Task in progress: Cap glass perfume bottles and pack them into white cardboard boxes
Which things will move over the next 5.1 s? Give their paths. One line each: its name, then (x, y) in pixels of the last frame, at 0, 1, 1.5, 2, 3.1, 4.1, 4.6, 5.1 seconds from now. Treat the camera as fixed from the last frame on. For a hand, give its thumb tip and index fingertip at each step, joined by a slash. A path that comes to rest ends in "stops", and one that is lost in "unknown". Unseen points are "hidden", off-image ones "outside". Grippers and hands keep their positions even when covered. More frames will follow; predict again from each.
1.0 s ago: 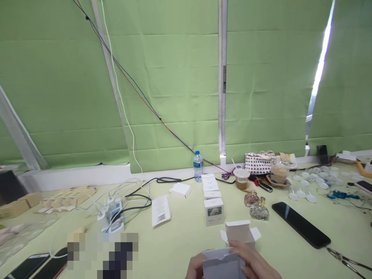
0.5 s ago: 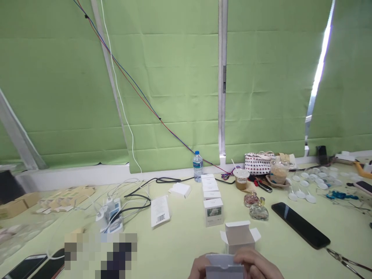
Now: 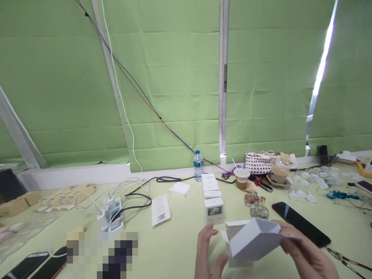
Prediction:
white cardboard insert: (256, 239) (238, 233) (239, 244) (239, 244) hidden (217, 230) (216, 230) (218, 234)
white perfume box with yellow picture: (237, 244) (239, 247) (240, 254) (239, 256) (235, 248) (219, 237) (217, 237) (219, 241)
clear glass perfume bottle: (259, 212) (259, 212) (259, 212) (259, 212) (259, 212) (259, 212) (260, 230) (262, 242)
left hand: (222, 252)/(217, 235) (228, 266)/(228, 230) (226, 259)/(231, 235) (239, 261)/(231, 237) (213, 240)/(209, 228) (213, 239)/(210, 229) (209, 235)/(200, 219) unknown
right hand: (281, 237)/(271, 234) (256, 232)/(246, 233) (259, 251)/(246, 239) (255, 254)/(248, 248) (265, 237)/(258, 224) (269, 221)/(267, 210) (269, 231)/(259, 223) (270, 206)/(263, 200)

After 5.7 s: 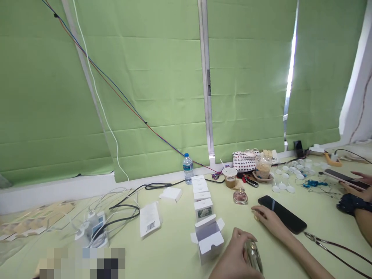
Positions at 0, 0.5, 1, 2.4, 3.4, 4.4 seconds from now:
clear glass perfume bottle: (253, 257) (249, 244) (248, 243) (248, 245) (248, 247) (245, 245)
gold bottle cap: (255, 215) (277, 240) (266, 238) (253, 232) (250, 231) hidden
left hand: outside/(257, 243) (250, 256)/(251, 239) (248, 255)/(248, 240) (246, 252)/(249, 234) (248, 252)/(252, 232) (245, 253)/(246, 234)
right hand: (254, 210)/(252, 210) (275, 232)/(269, 231) (270, 242)/(262, 239) (255, 230)/(251, 230) (252, 228)/(249, 229) (260, 222)/(255, 220)

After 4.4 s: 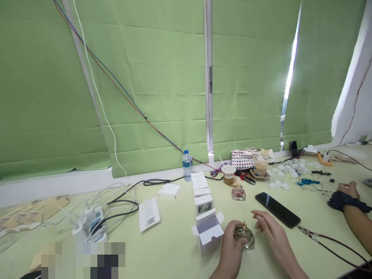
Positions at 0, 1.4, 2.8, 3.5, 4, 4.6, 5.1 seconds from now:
white cardboard insert: (210, 230) (210, 230) (210, 230) (210, 230) (215, 242) (217, 264) (214, 261)
white perfume box with yellow picture: (210, 239) (210, 239) (210, 239) (210, 239) (214, 243) (216, 255) (214, 252)
clear glass perfume bottle: (245, 237) (247, 238) (248, 237) (252, 238) (243, 235) (215, 256) (213, 255)
gold bottle cap: hidden (245, 216) (247, 220) (255, 225) (253, 229) (228, 260) (222, 255)
left hand: (243, 245)/(245, 228) (245, 243)/(246, 223) (245, 233)/(239, 214) (227, 255)/(236, 250) (205, 257)/(209, 234) (205, 269)/(211, 240) (203, 266)/(208, 238)
right hand: (258, 217)/(253, 215) (248, 214)/(246, 211) (251, 233)/(247, 212) (256, 233)/(255, 219) (252, 239)/(252, 225) (227, 259)/(218, 254) (225, 267)/(215, 250)

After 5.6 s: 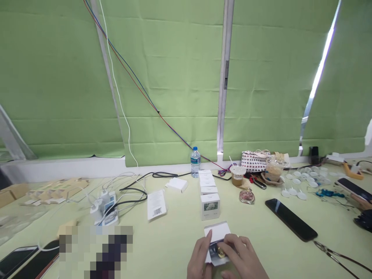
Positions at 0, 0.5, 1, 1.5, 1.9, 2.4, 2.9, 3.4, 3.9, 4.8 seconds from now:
white cardboard insert: (218, 258) hidden hidden hidden hidden (211, 230) (213, 230) (212, 230) hidden hidden
white perfume box with yellow picture: (218, 250) (214, 239) stops
gold bottle cap: (221, 251) (213, 230) (212, 230) (213, 230) (212, 230) hidden hidden hidden hidden hidden
left hand: (206, 260)/(211, 233) (206, 245)/(195, 221) (207, 238)/(195, 226) (205, 242)/(205, 230) (205, 242)/(204, 228) (205, 239)/(201, 229) (206, 239)/(207, 235) (206, 239)/(200, 227) (200, 234)/(207, 236) (202, 236)/(203, 231)
right hand: (221, 274)/(219, 247) (238, 241)/(236, 226) (227, 236)/(224, 227) (228, 230)/(222, 229) (221, 239)/(217, 233) (222, 220)/(228, 231) (227, 221)/(224, 220) (224, 221)/(221, 212) (227, 221)/(217, 227) (220, 229)/(214, 229)

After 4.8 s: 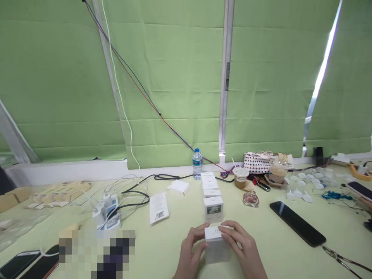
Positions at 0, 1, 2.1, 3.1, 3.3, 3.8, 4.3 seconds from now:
white perfume box with yellow picture: (217, 245) (218, 258) (224, 251) (213, 225) (215, 222) (219, 217) (221, 210)
left hand: (206, 240)/(207, 235) (213, 259)/(216, 246) (212, 253)/(212, 228) (203, 209)/(201, 198) (196, 202)/(201, 194) (200, 199)/(202, 192) (188, 195)/(182, 189)
right hand: (225, 233)/(218, 233) (223, 253)/(219, 230) (233, 250)/(229, 221) (219, 224)/(216, 204) (219, 225)/(216, 203) (220, 225)/(216, 203) (233, 208)/(235, 197)

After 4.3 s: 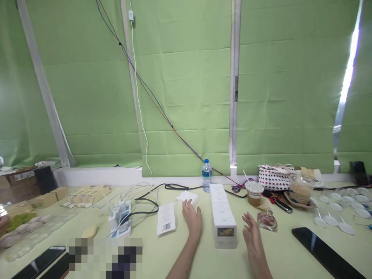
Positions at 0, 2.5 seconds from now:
white perfume box with pink picture: (166, 219) (223, 260)
flat white cardboard insert: (188, 198) (271, 272)
left hand: (197, 207)/(192, 200) (234, 257)/(238, 251)

